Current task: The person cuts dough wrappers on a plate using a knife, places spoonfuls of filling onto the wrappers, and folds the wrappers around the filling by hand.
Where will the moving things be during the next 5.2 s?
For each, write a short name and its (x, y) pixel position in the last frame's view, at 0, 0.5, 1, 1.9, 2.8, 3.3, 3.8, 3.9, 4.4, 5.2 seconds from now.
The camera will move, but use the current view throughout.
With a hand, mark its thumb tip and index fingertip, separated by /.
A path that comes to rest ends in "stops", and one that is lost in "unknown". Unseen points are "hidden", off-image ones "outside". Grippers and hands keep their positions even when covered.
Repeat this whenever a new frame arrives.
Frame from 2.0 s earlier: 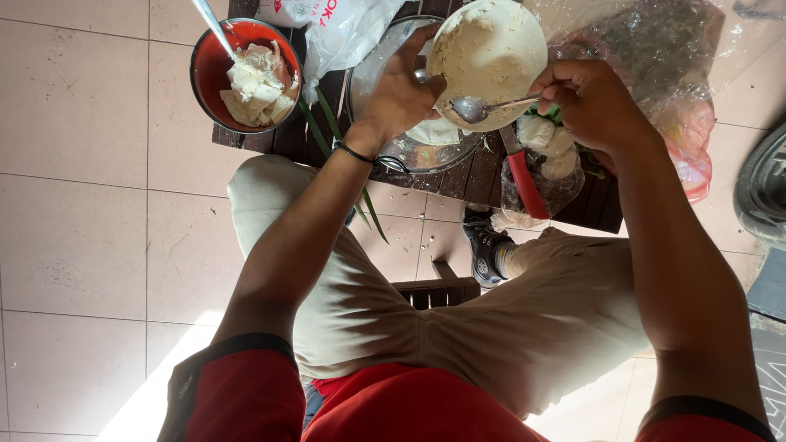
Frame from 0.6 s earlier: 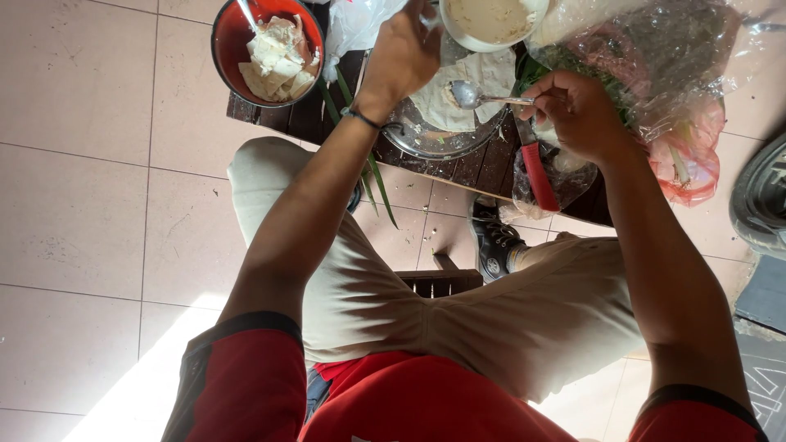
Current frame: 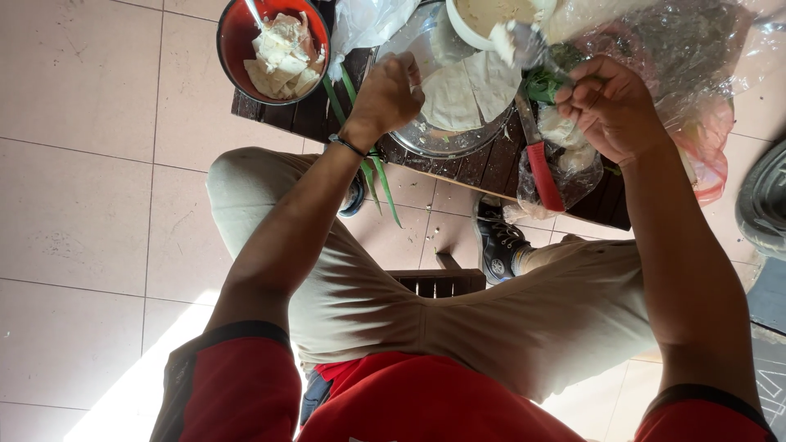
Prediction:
metal spoon: (544, 59) (532, 19) (543, 15) stops
red-handled knife: (534, 145) (534, 145) (534, 145) (529, 131) (577, 165) (547, 111) (563, 110) (553, 114) (473, 120) (450, 120)
pale dough wrapper: (450, 99) (450, 99) (450, 99) (437, 107) (435, 95) (433, 81) (443, 96) (437, 88) (427, 93) (427, 93)
left hand: (414, 87)/(412, 80) (406, 89)/(406, 65) (408, 96)/(400, 87) (427, 93)/(412, 93) (417, 84)/(422, 70) (433, 84)/(426, 62) (429, 96)/(421, 81) (424, 95)/(415, 78) (389, 75)/(391, 66) (403, 70)/(405, 57)
right hand: (579, 89)/(579, 82) (553, 67)/(557, 20) (544, 113)/(554, 104) (527, 158)/(548, 149) (591, 213)/(617, 212) (557, 161)/(549, 170) (565, 158)/(554, 166) (558, 163)/(549, 168) (501, 176)/(506, 149) (483, 170)/(486, 137)

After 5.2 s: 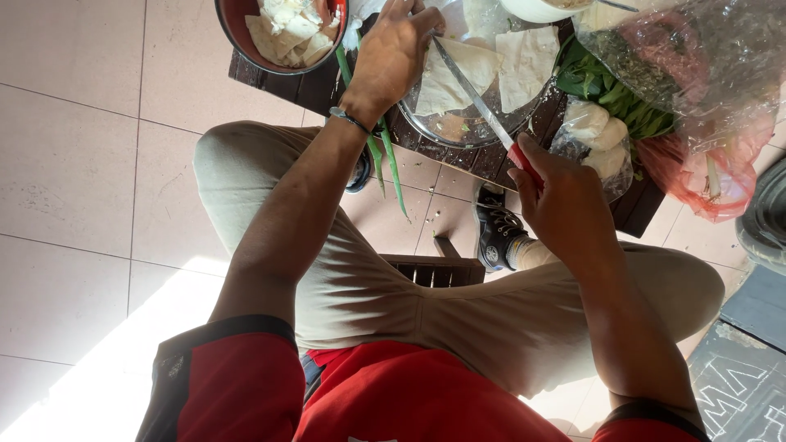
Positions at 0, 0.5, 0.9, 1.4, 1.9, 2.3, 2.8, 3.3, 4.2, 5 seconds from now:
red-handled knife: (489, 117) (491, 117) (490, 116) (490, 116) (490, 117) (493, 118) (496, 127) (499, 130) (502, 133) (512, 138)
left hand: (431, 38)/(435, 22) (429, 38)/(435, 22) (422, 32)/(435, 25) (421, 28)/(418, 29) (422, 31)/(419, 29) (416, 28)/(412, 27) (446, 53)/(457, 57) (446, 54)/(456, 58) (447, 55)/(454, 53) (458, 70)/(464, 68)
right hand: (512, 171)/(520, 134) (512, 169)/(520, 134) (512, 165)/(520, 131) (514, 170)/(523, 133) (514, 174)/(525, 137) (518, 177)/(528, 140) (518, 177)/(526, 140) (518, 182)/(528, 145) (531, 190)/(537, 153) (536, 190)/(541, 150)

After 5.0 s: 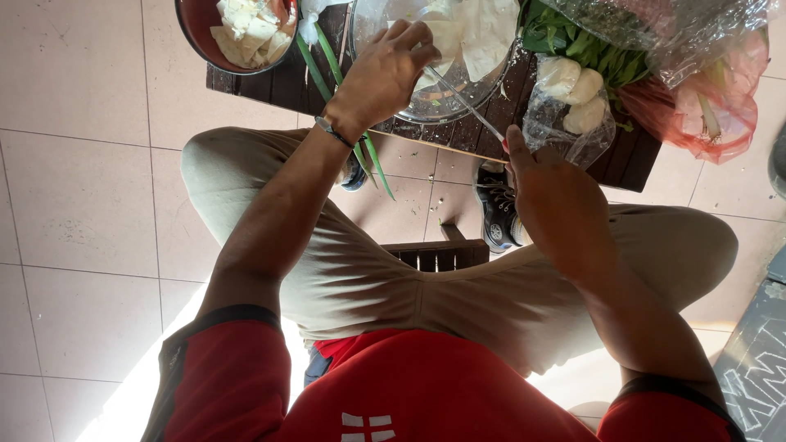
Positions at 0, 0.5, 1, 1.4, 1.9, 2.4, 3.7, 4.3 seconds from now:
red-handled knife: (483, 120) (486, 125) (490, 127) (494, 132) (516, 142) (475, 81) (523, 19) (523, 19)
pale dough wrapper: (440, 49) (440, 49) (440, 49) (440, 49) (440, 49) (440, 49) (448, 60) (460, 99)
left hand: (428, 64)/(436, 61) (432, 66)/(434, 62) (428, 65)/(433, 62) (429, 64)/(434, 61) (430, 65)/(435, 61) (405, 48)/(382, 14) (452, 66)/(445, 46) (466, 99)/(465, 83)
right hand: (513, 169)/(515, 129) (521, 170)/(518, 131) (524, 175)/(524, 138) (527, 184)/(530, 144) (551, 183)/(550, 150) (514, 130)/(519, 86) (478, 82)/(495, 21) (478, 90)/(479, 82)

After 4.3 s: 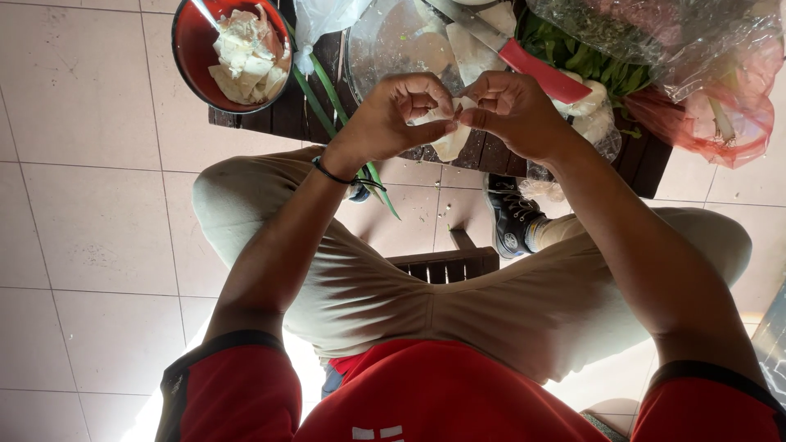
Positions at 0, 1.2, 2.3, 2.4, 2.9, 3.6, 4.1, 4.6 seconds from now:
pale dough wrapper: (446, 128) (441, 124) (432, 113) (432, 108) (426, 89) (425, 80) (397, 70) (402, 85)
cut piece of dough wrapper: hidden (464, 116) (482, 97) (485, 97) (491, 89) (496, 80) (481, 110) (477, 86)
left hand: (451, 131)/(448, 116) (441, 107)/(441, 90) (437, 106)/(438, 87) (434, 100)/(434, 81) (424, 84)/(420, 63) (419, 77)/(417, 56) (403, 63)/(398, 44) (410, 78)/(400, 60)
right hand: (463, 119)/(465, 109) (456, 131)/(457, 110) (478, 98)/(482, 86) (479, 96)/(483, 85) (489, 87)/(494, 73) (500, 72)/(510, 63) (475, 100)/(480, 97) (521, 44)/(532, 21)

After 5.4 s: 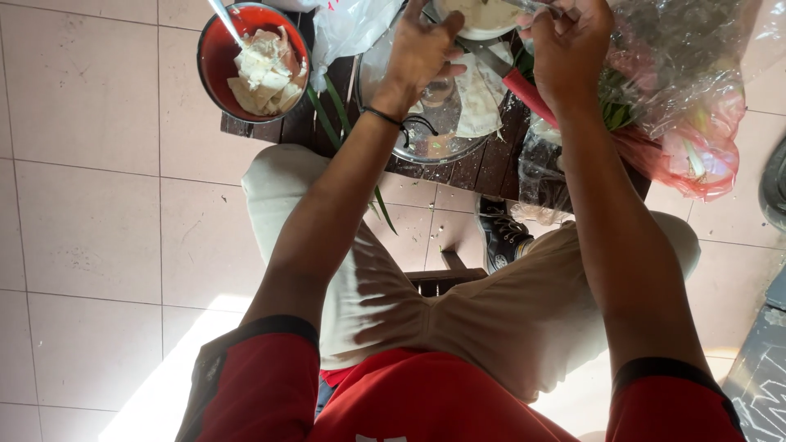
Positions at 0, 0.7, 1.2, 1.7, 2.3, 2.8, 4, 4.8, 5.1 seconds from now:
white bowl of filling: (479, 10) (476, 25) (488, 34) (489, 39) (487, 47) (482, 17) (493, 12) (476, 29) (476, 29)
metal spoon: (513, 5) (495, 39) (499, 55) (506, 56) (498, 69) (503, 49) (505, 41) (432, 97) (424, 95)
left hand: (456, 20)/outside (445, 32)/(436, 2) (445, 35)/(445, 10) (448, 39)/(446, 22) (444, 37)/(442, 28) (450, 33)/(436, 16) (445, 18)/outside (391, 105)/(383, 40) (366, 90)/(376, 39)
right hand: (542, 6)/outside (551, 37)/(527, 33) (575, 51)/(550, 42) (578, 61)/(550, 50) (557, 75)/(539, 71) (554, 66)/(540, 60) (544, 72)/(537, 56) (470, 113)/(455, 101) (471, 124)/(451, 104)

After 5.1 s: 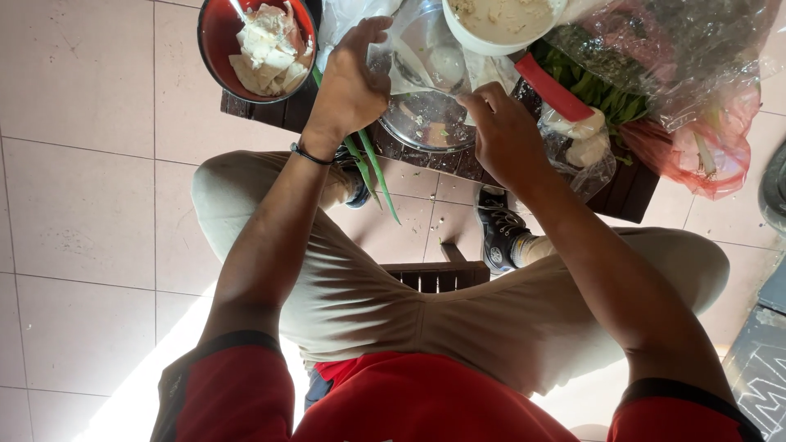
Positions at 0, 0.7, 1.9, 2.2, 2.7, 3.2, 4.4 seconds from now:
white bowl of filling: (501, 12) (501, 12) (501, 12) (501, 12) (501, 12) (501, 12) (500, 38)
metal spoon: (435, 86) (447, 99) (468, 103) (467, 112) (482, 101) (480, 116) (499, 59)
left hand: (372, 77)/(386, 22) (382, 79)/(413, 63) (436, 114)/(435, 60) (437, 119)/(437, 56) (437, 118)/(435, 53) (436, 118)/(433, 48) (459, 65)/outside
right hand: (483, 121)/(463, 98) (494, 117)/(473, 108) (524, 122)/(496, 107) (520, 129)/(495, 117) (545, 122)/(517, 109) (544, 133)/(514, 118) (584, 57)/(543, 52)

